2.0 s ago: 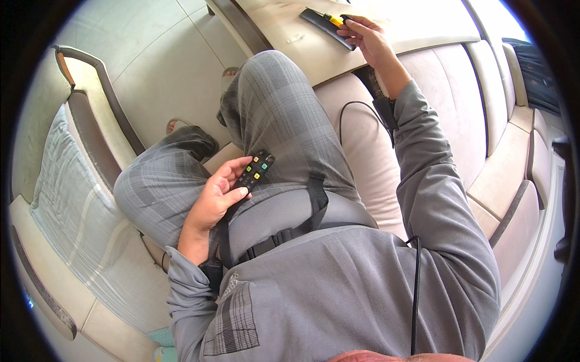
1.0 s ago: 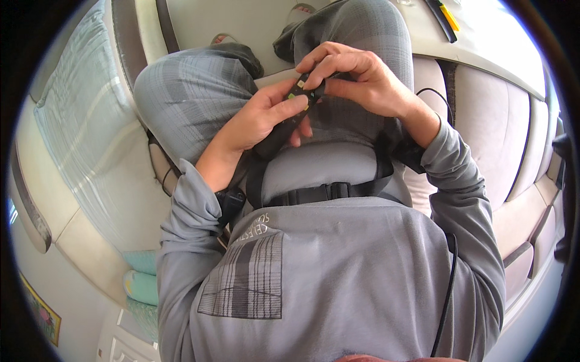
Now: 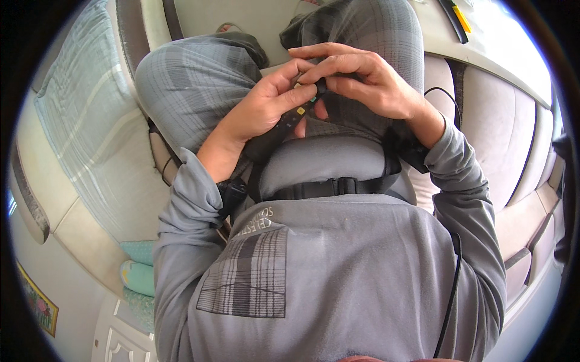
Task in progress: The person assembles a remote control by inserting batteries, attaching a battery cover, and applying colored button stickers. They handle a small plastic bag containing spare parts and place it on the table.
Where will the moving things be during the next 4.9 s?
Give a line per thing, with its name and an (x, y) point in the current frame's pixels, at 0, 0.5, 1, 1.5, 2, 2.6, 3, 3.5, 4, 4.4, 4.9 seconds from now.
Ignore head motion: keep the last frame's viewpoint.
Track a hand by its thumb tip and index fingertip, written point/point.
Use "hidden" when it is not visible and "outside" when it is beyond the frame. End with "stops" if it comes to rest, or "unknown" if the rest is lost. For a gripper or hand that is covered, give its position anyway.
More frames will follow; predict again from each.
black remote control: (285, 122) (279, 105) (276, 106) (278, 109) (281, 108) (281, 108) (276, 104) (280, 106) (280, 109) (277, 111) (264, 118)
small black end cap: (321, 85) (303, 60) (294, 60) (290, 62) (292, 63) (296, 62) (289, 58) (296, 60) (296, 65) (295, 69) (286, 65)
left hand: (314, 84)/(328, 72) (299, 68)/(305, 58) (297, 77)/(298, 61) (295, 72)/(300, 76) (297, 74)/(295, 81) (292, 70)/(295, 80) (285, 65)/(293, 70) (293, 69)/(307, 80) (289, 70)/(304, 89) (291, 71)/(301, 99) (273, 60)/(280, 98)
right hand: (331, 80)/(308, 78) (313, 74)/(299, 49) (302, 61)/(287, 53) (300, 65)/(289, 58) (298, 62)/(302, 71) (300, 55)/(300, 64) (307, 60)/(286, 52) (314, 73)/(285, 57) (302, 59)/(287, 62) (302, 66)/(289, 68) (306, 76)/(288, 60)

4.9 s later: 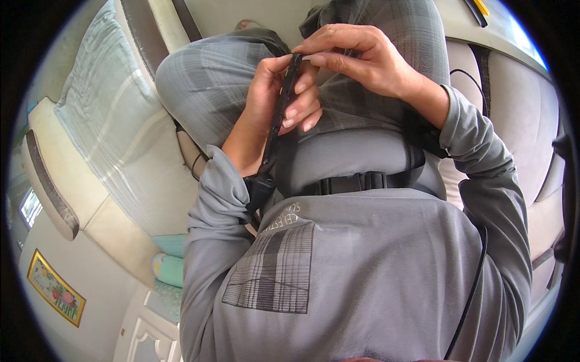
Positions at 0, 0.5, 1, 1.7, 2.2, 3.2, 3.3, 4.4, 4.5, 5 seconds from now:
black remote control: (282, 109) (284, 99) (288, 91) (288, 90) (285, 87) (279, 86) (280, 86) (293, 91) (294, 91) (301, 87)
small black end cap: (297, 56) (312, 52) hidden hidden hidden hidden hidden hidden hidden hidden
white tape strip: hidden hidden hidden hidden hidden hidden hidden outside outside (304, 39)
left hand: (285, 53)/(296, 88) (291, 53)/(318, 70) (281, 47)/(312, 49) (282, 45)/(311, 46) (269, 41)/(306, 38) (253, 42)/(299, 32) (253, 42)/(299, 32) (284, 50)/(296, 40) (286, 52)/(296, 40) (299, 55)/(304, 37)
right hand: (318, 65)/(300, 51) (317, 60)/(307, 51) (326, 40)/(310, 13) outside outside outside outside outside outside (326, 42)/(327, 36)

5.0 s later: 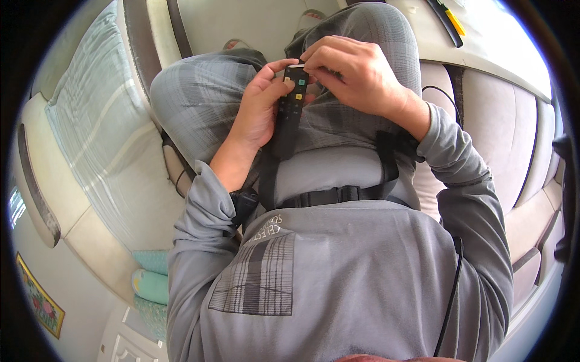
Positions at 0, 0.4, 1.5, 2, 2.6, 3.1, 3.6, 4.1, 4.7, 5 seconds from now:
white tape strip: (296, 66) (291, 73) (295, 78) (297, 82) (296, 81) (301, 78) (314, 82) (329, 105) stops
small button sticker: hidden hidden hidden hidden hidden (363, 30) (307, 69) (311, 80) (307, 80) (305, 80)
left hand: (290, 81)/(295, 63) (289, 78)/(297, 62) (284, 74)/(294, 65) (284, 74)/(296, 63) (282, 73)/(288, 67) (286, 72)/(285, 72) (297, 79)/(296, 79) (314, 101)/(312, 98) stops
right hand: (317, 70)/(318, 64) (311, 85)/(314, 77) (315, 87)/(306, 77) (417, 4)/(420, 0) (416, 9)/(418, 7) (370, 26)/(373, 28) (310, 63)/(309, 61) (315, 71)/(315, 66) (314, 77)/(313, 67) (313, 78)/(309, 67)

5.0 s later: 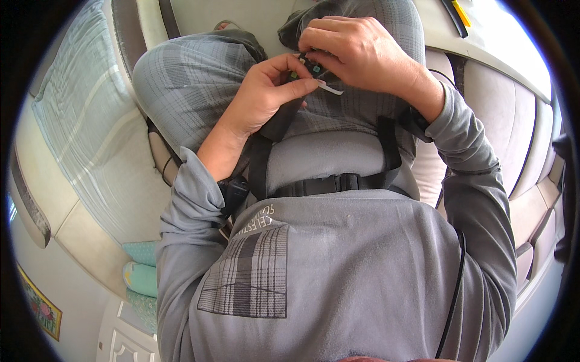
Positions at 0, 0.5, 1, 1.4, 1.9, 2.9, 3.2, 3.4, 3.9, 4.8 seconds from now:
black remote control: (286, 103) (288, 101) (288, 102) (288, 102) (287, 100) (282, 96) (282, 96) (280, 95) stops
white tape strip: (330, 89) (330, 87) (329, 87) (328, 86) (325, 79) (298, 59) (296, 57) (291, 56) (285, 60) (287, 59)
left hand: (314, 84)/(311, 81) (314, 82)/(312, 78) (312, 81)/(312, 78) (312, 81)/(311, 78) (308, 73)/(307, 73) (287, 53)/(287, 53) (285, 53)/(283, 51) (280, 53)/(278, 43) (272, 53)/(274, 37) (277, 50)/(276, 36)
right hand: (311, 57)/(308, 44) (320, 58)/(316, 48) (321, 61)/(318, 52) (320, 61)/(318, 54) (323, 56)/(317, 51) (308, 62)/(323, 62) (307, 61)/(323, 60) (303, 58)/(307, 46) (295, 64)/(287, 53) (296, 60)/(283, 51)

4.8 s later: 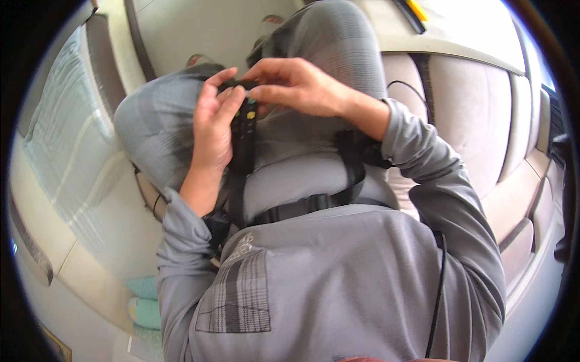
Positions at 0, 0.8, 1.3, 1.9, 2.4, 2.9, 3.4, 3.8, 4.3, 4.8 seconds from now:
black remote control: (244, 127) (236, 128) (236, 129) (232, 136) (234, 122) (230, 122) (232, 128) (237, 127) (232, 121) (229, 120)
black battery cover: (411, 15) (411, 15) outside outside (273, 87) (243, 125) (235, 137) (238, 129) (233, 121) (229, 120)
white tape strip: (247, 93) (235, 94) (232, 94) hidden hidden hidden hidden hidden hidden hidden
left hand: (236, 87)/(236, 72) (234, 86)/(243, 77) (213, 84)/(236, 80) (207, 89)/(231, 86) (196, 88)/(222, 74) (161, 94)/(203, 88) (175, 91)/(204, 86) (191, 82)/(221, 85) (192, 79)/(213, 72) (176, 85)/(204, 75)
right hand: (254, 95)/(243, 86) (268, 86)/(262, 68) (399, 11)/(404, 5) (385, 13)/(369, 13) (298, 69)/(280, 71) (266, 123)/(256, 117) (278, 167)/(232, 133) (273, 157)/(226, 117) (272, 148)/(230, 106) (267, 150)/(231, 108)

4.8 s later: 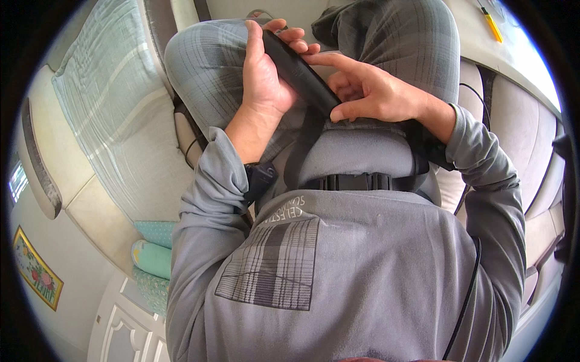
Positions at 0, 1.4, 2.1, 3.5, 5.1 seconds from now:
black remote control: (299, 74) (304, 71) (311, 56) (307, 60) (317, 79)
black battery cover: (303, 73) (306, 68) (312, 55) (309, 58) (319, 78)
white tape strip: hidden hidden (260, 42) (267, 49) (292, 56)
left hand: (246, 26)/(280, 24) (274, 22)/(285, 19) (204, 35)/outside (217, 30)/(285, 8) (285, 30)/(325, 33)
right hand: (334, 115)/(305, 62) (327, 86)/(322, 83) (339, 74)/(330, 76) (331, 75)/(324, 75) (339, 70)/(329, 41)

